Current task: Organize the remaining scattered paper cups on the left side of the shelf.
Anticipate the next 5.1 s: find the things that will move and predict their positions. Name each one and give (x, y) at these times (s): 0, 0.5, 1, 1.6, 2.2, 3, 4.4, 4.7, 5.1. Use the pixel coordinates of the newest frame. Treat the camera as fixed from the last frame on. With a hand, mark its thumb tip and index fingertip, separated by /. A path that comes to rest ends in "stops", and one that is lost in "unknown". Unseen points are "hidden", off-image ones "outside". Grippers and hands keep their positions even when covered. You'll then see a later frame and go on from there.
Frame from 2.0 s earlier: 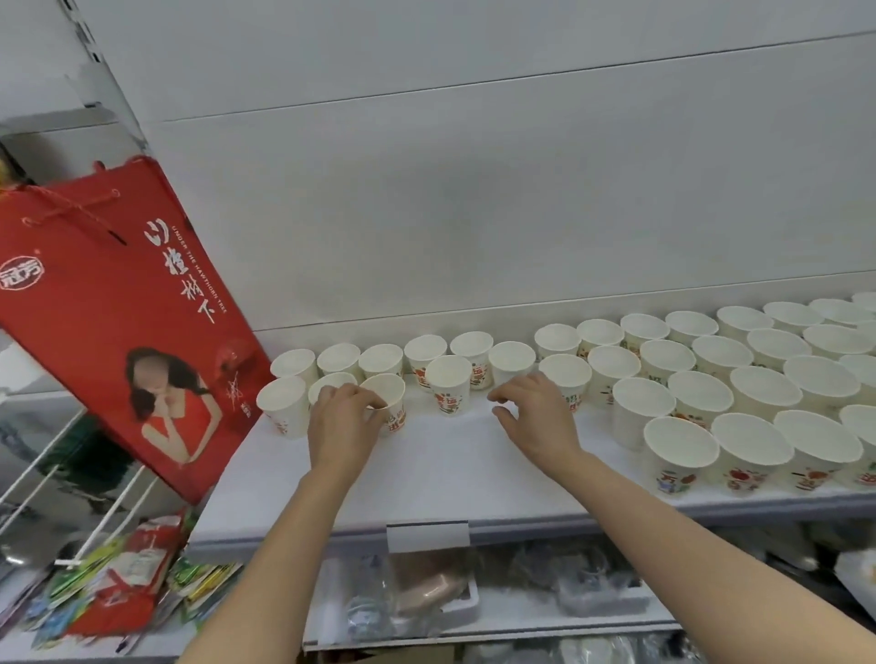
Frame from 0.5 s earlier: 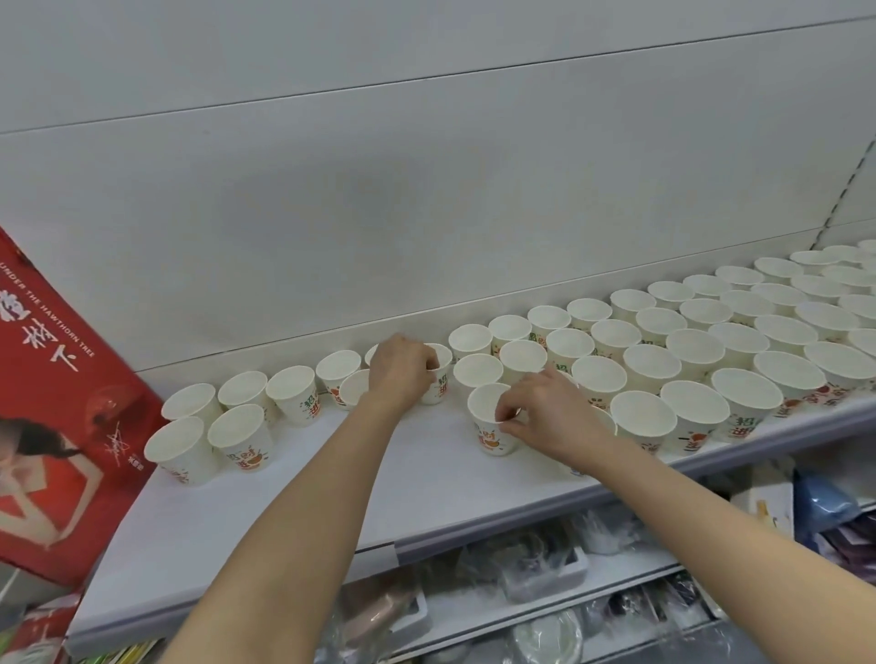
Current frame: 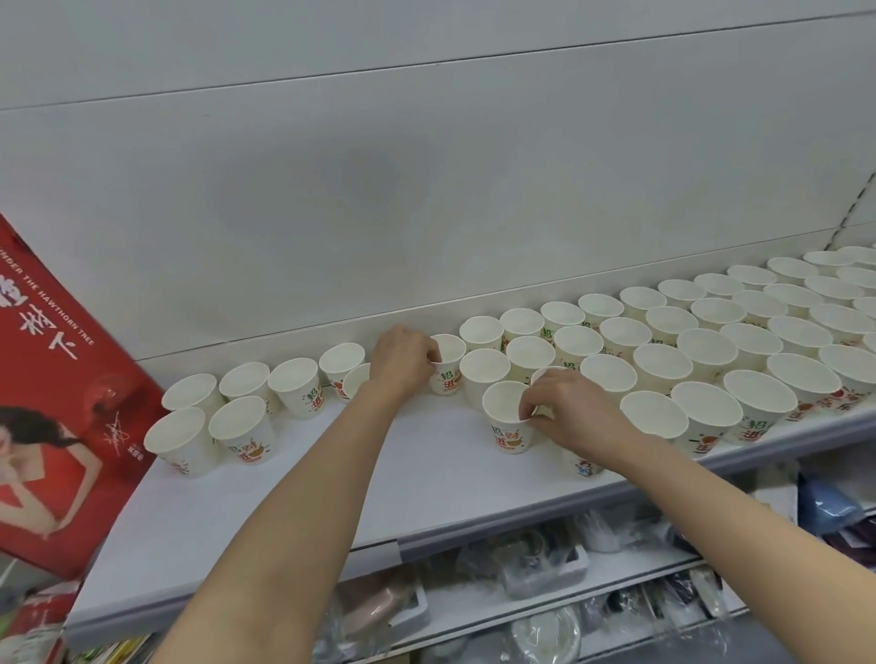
white printed paper cup: (342, 367) (342, 367) (342, 367) (342, 367) (342, 367) (342, 367) (394, 363) stops
white printed paper cup: (385, 360) (385, 360) (389, 360) (464, 437) (534, 480) (536, 456) (525, 460) stops
white printed paper cup: (445, 363) (438, 362) (438, 362) (438, 362) (438, 362) (443, 356) (437, 345) stops
white printed paper cup: (357, 382) (371, 390) (343, 419) (383, 417) (375, 407) (375, 407) (424, 395) (436, 388) (417, 391)
left hand: (427, 362)/(438, 355) (382, 398)/(368, 390) (342, 430)/(337, 429) (392, 430)/(392, 399) (517, 469)/(519, 457) (428, 354)/(437, 350) (397, 359)/(401, 354) (387, 372)/(385, 353) (256, 431)/(242, 412)
right hand: (533, 419)/(526, 419) (471, 404)/(464, 394) (407, 364)/(399, 363) (483, 441)/(475, 428) (540, 470)/(538, 463) (542, 469)/(540, 459) (442, 397)/(436, 394) (453, 389)/(444, 387) (404, 392)/(393, 382)

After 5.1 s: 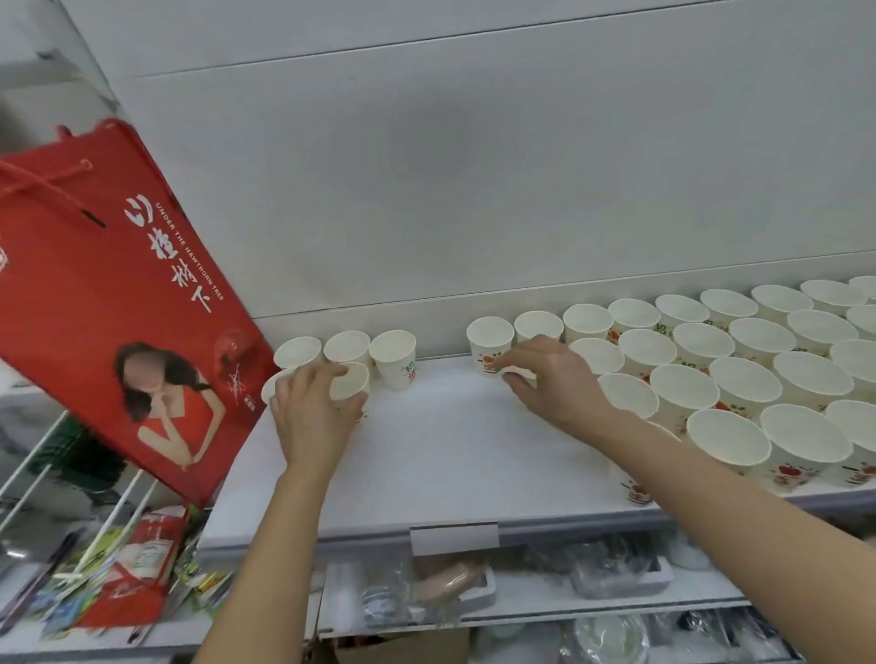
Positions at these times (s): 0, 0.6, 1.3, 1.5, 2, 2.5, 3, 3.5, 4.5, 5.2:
white printed paper cup: (394, 359) (394, 361) (529, 426) (538, 431) (532, 423) (549, 422) (563, 432) (574, 444) (563, 408) (556, 406)
white printed paper cup: (348, 387) (340, 433) (448, 436) (489, 449) (585, 516) (587, 534) (582, 533) (506, 487) (574, 467) (583, 473)
white printed paper cup: (520, 376) (542, 366) stops
left hand: (357, 397)/(345, 377) (347, 443)/(339, 447) (467, 441)/(441, 380) (507, 461)/(479, 389) (552, 453)/(505, 387) (564, 427)/(515, 362) (589, 401)/(550, 353) (530, 483)/(495, 420) (589, 496)/(570, 421) (570, 484)/(573, 468)
right hand: (508, 376)/(498, 365) (415, 362)/(404, 359) (546, 436)/(536, 431) (541, 450)/(541, 402) (575, 531)/(607, 448) (575, 554)/(609, 474) (566, 553)/(607, 478) (555, 499)/(566, 441) (586, 416)/(573, 413) (583, 410)/(573, 414)

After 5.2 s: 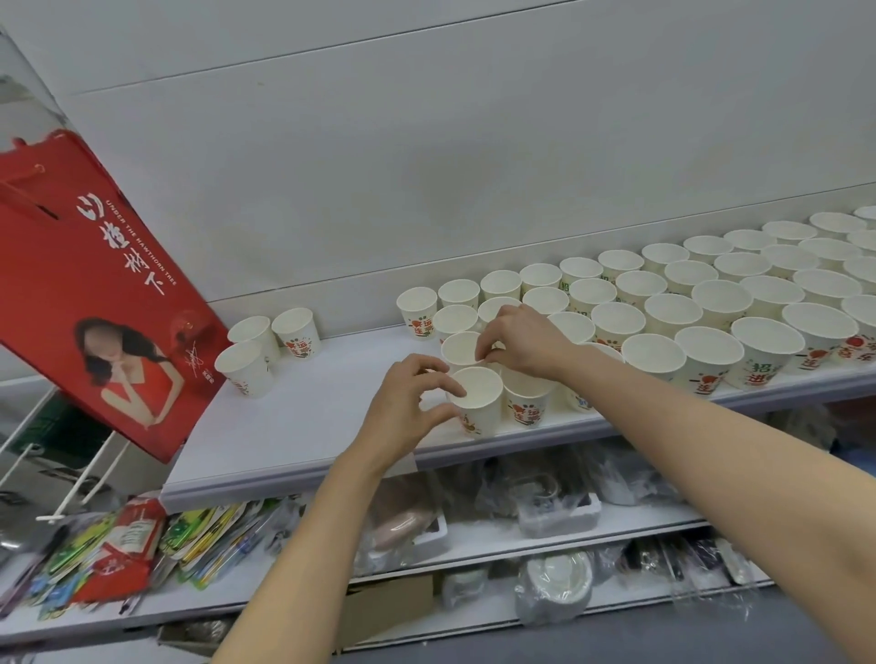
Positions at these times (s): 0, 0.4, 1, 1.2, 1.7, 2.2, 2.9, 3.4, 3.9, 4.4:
white printed paper cup: (296, 331) (296, 331) (296, 331) (296, 331) (296, 331) (296, 331) (296, 331) (296, 331) (294, 329) (369, 343)
white printed paper cup: (244, 368) (244, 368) (244, 368) (244, 368) (244, 368) (244, 368) (244, 368) (243, 365) (227, 383) (276, 376)
left hand: (464, 408)/(465, 395) (484, 412)/(479, 379) (489, 402)/(485, 392) (499, 401)/(490, 384) (437, 313)/(429, 320) (474, 315)/(458, 301) (436, 326)/(411, 307) (268, 369)/(203, 352) (244, 376)/(201, 357) (292, 370)/(255, 342)
right hand: (483, 353)/(476, 357) (485, 343)/(474, 343) (547, 389)/(546, 382) (538, 405)/(537, 390) (513, 314)/(513, 309) (511, 339)/(505, 311) (524, 325)/(519, 303) (370, 331)/(370, 308) (276, 349)/(306, 302) (353, 348)/(377, 317)

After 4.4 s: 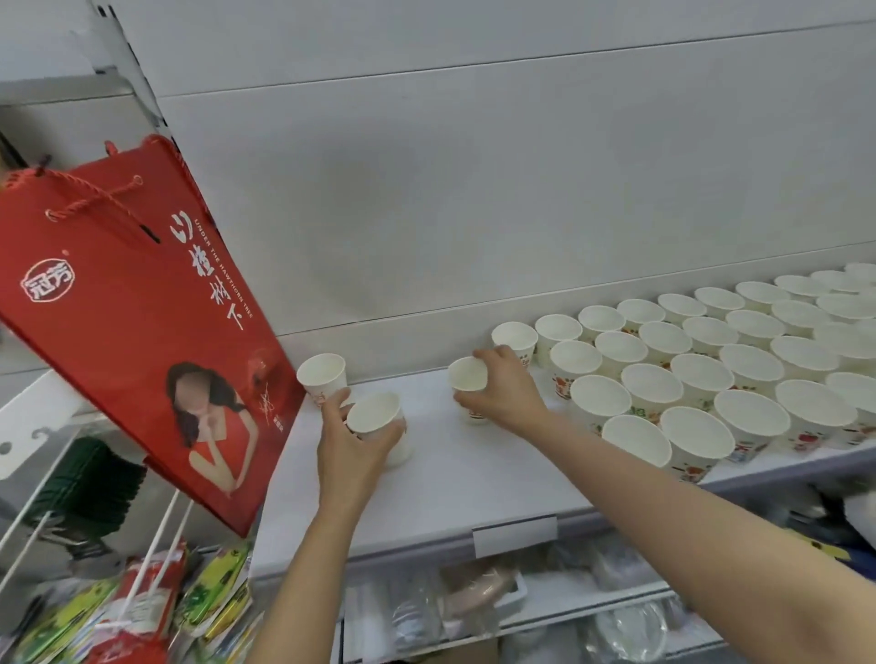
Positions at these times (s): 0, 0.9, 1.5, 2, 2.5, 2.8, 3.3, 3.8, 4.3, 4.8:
white printed paper cup: (323, 378) (323, 378) (325, 376) (396, 402) (462, 451) (480, 457) (480, 457) (468, 450) (505, 429) (568, 466)
white printed paper cup: (471, 385) (509, 384) (509, 384) (509, 384) (509, 384) (509, 382) (530, 374) stops
white printed paper cup: (378, 426) (470, 424) (518, 437) (535, 451) (540, 449) (555, 438) (549, 427) (546, 418) (559, 424) (559, 412)
left hand: (408, 421)/(353, 386) (487, 413)/(447, 377) (361, 390)/(293, 352) (423, 411)/(387, 376) (488, 438)/(440, 393) (523, 397)/(484, 360) (536, 381)/(500, 344) (495, 444)/(458, 385) (530, 454)/(502, 434) (582, 484)/(564, 481)
right hand: (457, 392)/(476, 355) (465, 437)/(485, 379) (499, 460)/(537, 401) (512, 483)/(559, 414) (565, 449)/(543, 436) (562, 446)/(551, 443) (552, 438)/(550, 432) (557, 417)/(547, 417) (562, 419)/(551, 412) (568, 410)/(555, 406)

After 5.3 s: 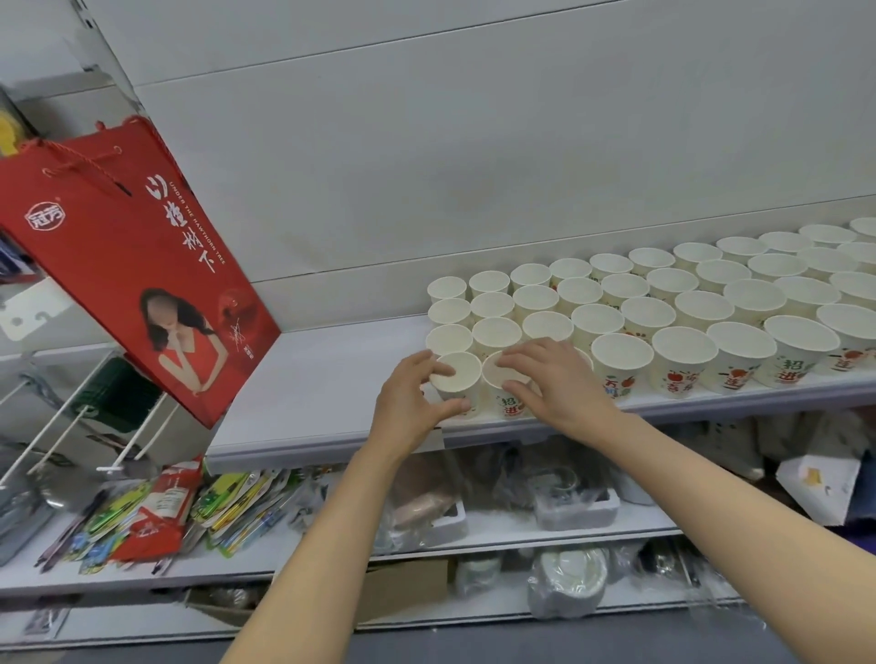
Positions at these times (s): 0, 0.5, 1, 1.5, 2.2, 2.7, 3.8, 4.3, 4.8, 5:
left hand: (472, 404)/(454, 376) (454, 391)/(448, 378) (479, 362)/(462, 333) (471, 320)/(461, 303) (465, 316)/(462, 305) (485, 394)/(449, 336) (630, 362)/(612, 336) (649, 367)/(632, 368) (733, 372)/(720, 339) (761, 364)/(741, 340)
right hand: (506, 381)/(501, 367) (510, 397)/(502, 383) (491, 374)/(494, 330) (491, 367)/(493, 325) (482, 332)/(491, 304) (585, 375)/(596, 342) (682, 363)/(677, 341) (697, 371)/(692, 353) (816, 362)/(812, 337) (805, 352)/(804, 331)

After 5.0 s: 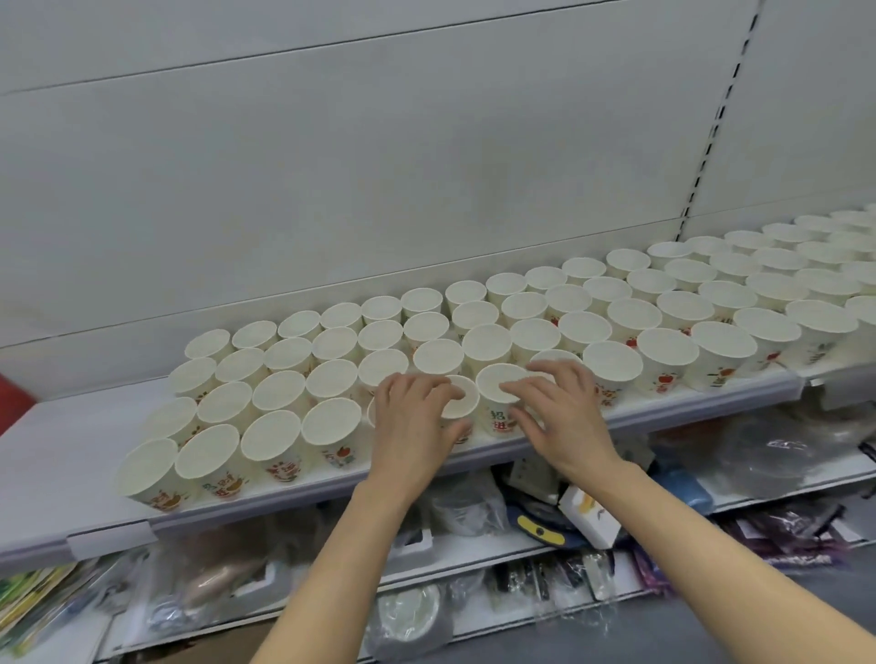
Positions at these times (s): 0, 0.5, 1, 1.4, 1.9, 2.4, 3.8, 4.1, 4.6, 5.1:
left hand: (471, 420)/(460, 394) (553, 410)/(522, 343) (572, 392)/(553, 392) (626, 372)/(600, 354) (688, 361)/(675, 361) (820, 340)/(800, 322) outside outside outside outside
right hand: (514, 403)/(510, 383) (560, 387)/(549, 360) (619, 384)/(604, 369) (710, 355)/(696, 332) (715, 366)/(699, 348) outside/(868, 309) outside outside outside outside

